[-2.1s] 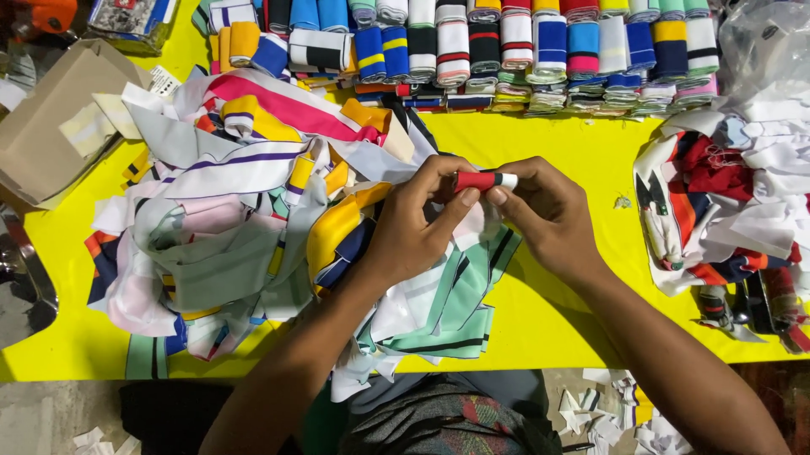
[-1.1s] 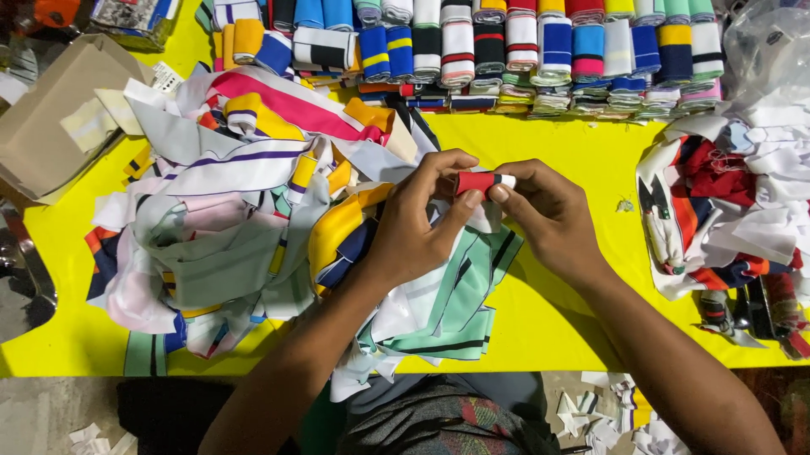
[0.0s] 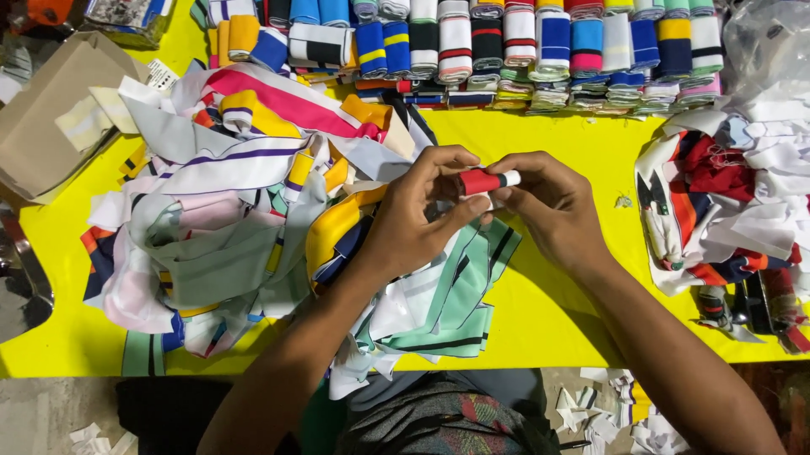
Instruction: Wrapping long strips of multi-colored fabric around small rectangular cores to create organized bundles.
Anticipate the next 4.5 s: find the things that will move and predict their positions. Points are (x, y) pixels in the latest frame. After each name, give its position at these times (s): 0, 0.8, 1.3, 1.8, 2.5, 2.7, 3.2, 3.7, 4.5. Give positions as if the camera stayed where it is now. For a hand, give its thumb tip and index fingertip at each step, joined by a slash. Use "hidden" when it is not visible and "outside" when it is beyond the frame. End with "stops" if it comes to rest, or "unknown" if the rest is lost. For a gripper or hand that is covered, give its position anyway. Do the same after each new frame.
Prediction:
red and white fabric roll with dark stripe: (487, 181) (483, 184) (487, 189) (493, 183) (488, 44) (483, 46) (484, 50) (492, 38) (496, 29)
left hand: (484, 206)/(475, 165) (476, 195)/(473, 177) (481, 195)/(476, 182) (483, 198)/(477, 184) (493, 187)/(491, 153) (487, 152)/(481, 119) (477, 123)/(479, 81) (477, 191)/(482, 166) (476, 197)/(486, 173)
right hand: (501, 192)/(492, 169) (491, 198)/(486, 170) (494, 197)/(492, 164) (510, 183)/(515, 143) (502, 15)/(511, 30) (502, 13)/(505, 25) (496, 22)/(500, 14) (493, 48)/(507, 32) (508, 192)/(493, 185)

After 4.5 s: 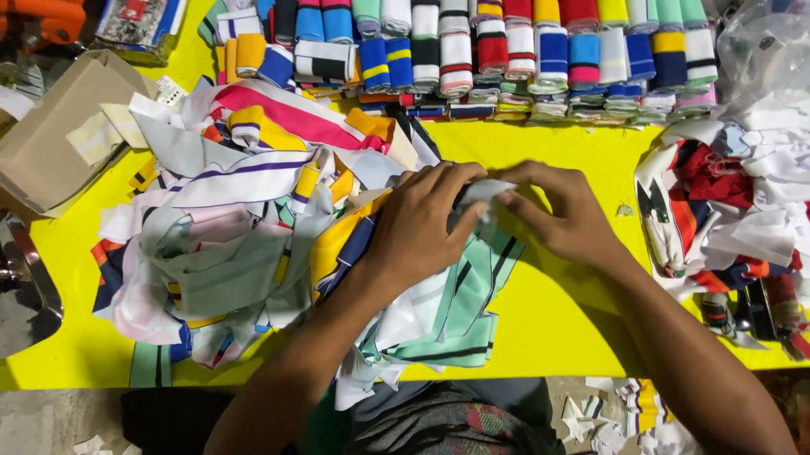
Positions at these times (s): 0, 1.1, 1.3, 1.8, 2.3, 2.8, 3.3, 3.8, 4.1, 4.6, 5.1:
black and white fabric strip: (483, 195) (569, 241) (540, 227) (483, 183) (576, 171) (526, 128) (577, 121) (512, 141) (532, 135) (502, 139) (498, 167)
left hand: (476, 203)/(485, 179) (578, 293)/(621, 262) (560, 280)/(603, 206) (509, 200)/(545, 178) (531, 274)/(551, 223) (582, 169)/(588, 195) (570, 186)/(627, 188) (505, 107)/(527, 101) (484, 69)/(492, 113) (515, 143)/(461, 155) (490, 140)/(456, 188)
right hand: (506, 197)/(492, 191) (535, 201)/(539, 202) (541, 185)/(542, 181) (540, 184)/(537, 194) (657, 132)/(605, 62) (564, 207)/(523, 191) (683, 183)/(658, 181) (524, 234)/(502, 219) (599, 208)/(568, 203) (533, 229)/(545, 238) (531, 206)/(520, 184)

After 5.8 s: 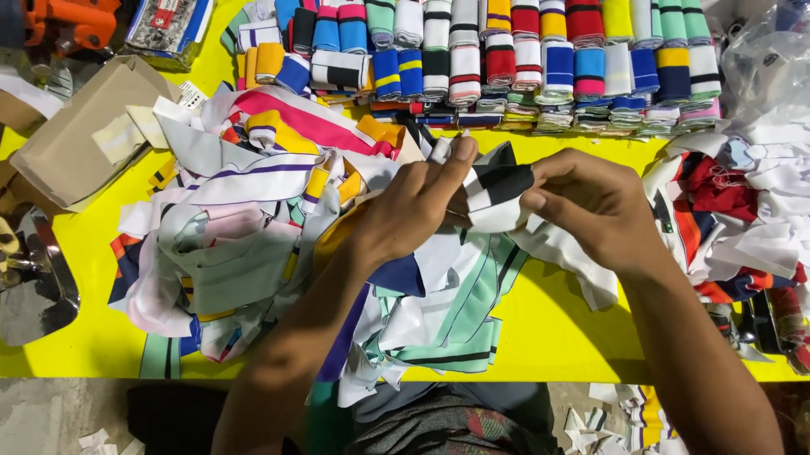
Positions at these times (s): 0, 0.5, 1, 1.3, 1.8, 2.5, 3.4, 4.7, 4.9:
left hand: (476, 148)/(459, 210) (497, 203)/(487, 159) (486, 185)/(488, 173) (483, 186)/(484, 173) (485, 183)/(487, 187) (487, 185)/(490, 186) (487, 189)/(491, 176) (484, 193)/(492, 185) (482, 192)/(488, 164)
right hand: (529, 201)/(518, 190) (524, 186)/(525, 170) (510, 193)/(514, 171) (509, 193)/(507, 177) (519, 191)/(509, 185) (509, 197)/(501, 185) (511, 193)/(502, 178) (517, 194)/(504, 153) (506, 197)/(497, 176)

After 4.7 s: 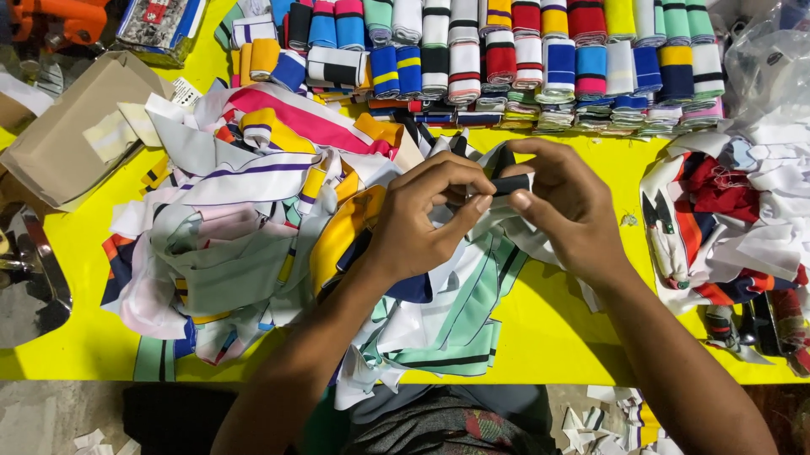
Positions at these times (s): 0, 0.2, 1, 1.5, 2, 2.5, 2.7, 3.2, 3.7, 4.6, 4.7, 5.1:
black and white fabric strip: (502, 186) (497, 184) (505, 198) (493, 179) (481, 171) (492, 180) (496, 186) (503, 199) (487, 183) stops
left hand: (483, 194)/(491, 186) (481, 193)/(487, 165) (461, 185)/(490, 185) (479, 189)/(478, 151) (471, 176)/(479, 159) (486, 192)/(484, 177) (479, 193)/(484, 178) (478, 188)/(501, 182) (480, 188)/(479, 176) (474, 189)/(482, 174) (480, 194)/(478, 164) (481, 193)/(483, 176)
right hand: (516, 194)/(503, 152) (505, 198)/(495, 176) (530, 197)/(512, 182) (510, 193)/(507, 168) (494, 197)/(495, 138) (508, 193)/(502, 171) (510, 195)/(503, 174) (542, 195)/(520, 177) (499, 197)/(491, 172) (509, 196)/(493, 174) stops

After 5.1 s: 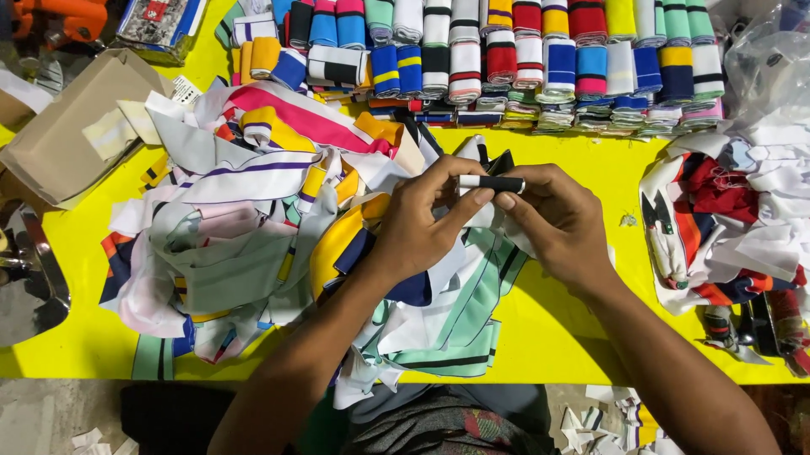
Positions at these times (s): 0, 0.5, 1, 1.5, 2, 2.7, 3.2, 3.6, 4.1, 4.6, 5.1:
black and white fabric strip: (491, 183) (499, 201) (497, 184) (494, 189) (495, 185) (495, 193) (495, 195) (499, 195) (546, 166) (552, 154) (485, 173)
left hand: (482, 195)/(485, 178) (460, 185)/(490, 178) (482, 195)/(491, 164) (482, 190)/(484, 184) (483, 190)/(484, 180) (480, 195)/(490, 181) (471, 195)/(486, 183) (477, 197)/(488, 188) (503, 215)/(515, 202) (495, 222)/(505, 151) (476, 182)/(484, 165)
right hand: (504, 200)/(498, 176) (523, 200)/(515, 184) (508, 198)/(496, 180) (506, 196)/(495, 176) (508, 200)/(499, 175) (512, 200)/(505, 177) (518, 199)/(511, 178) (533, 195)/(512, 166) (568, 173)/(579, 159) (576, 164)/(598, 145) (509, 182)/(501, 140)

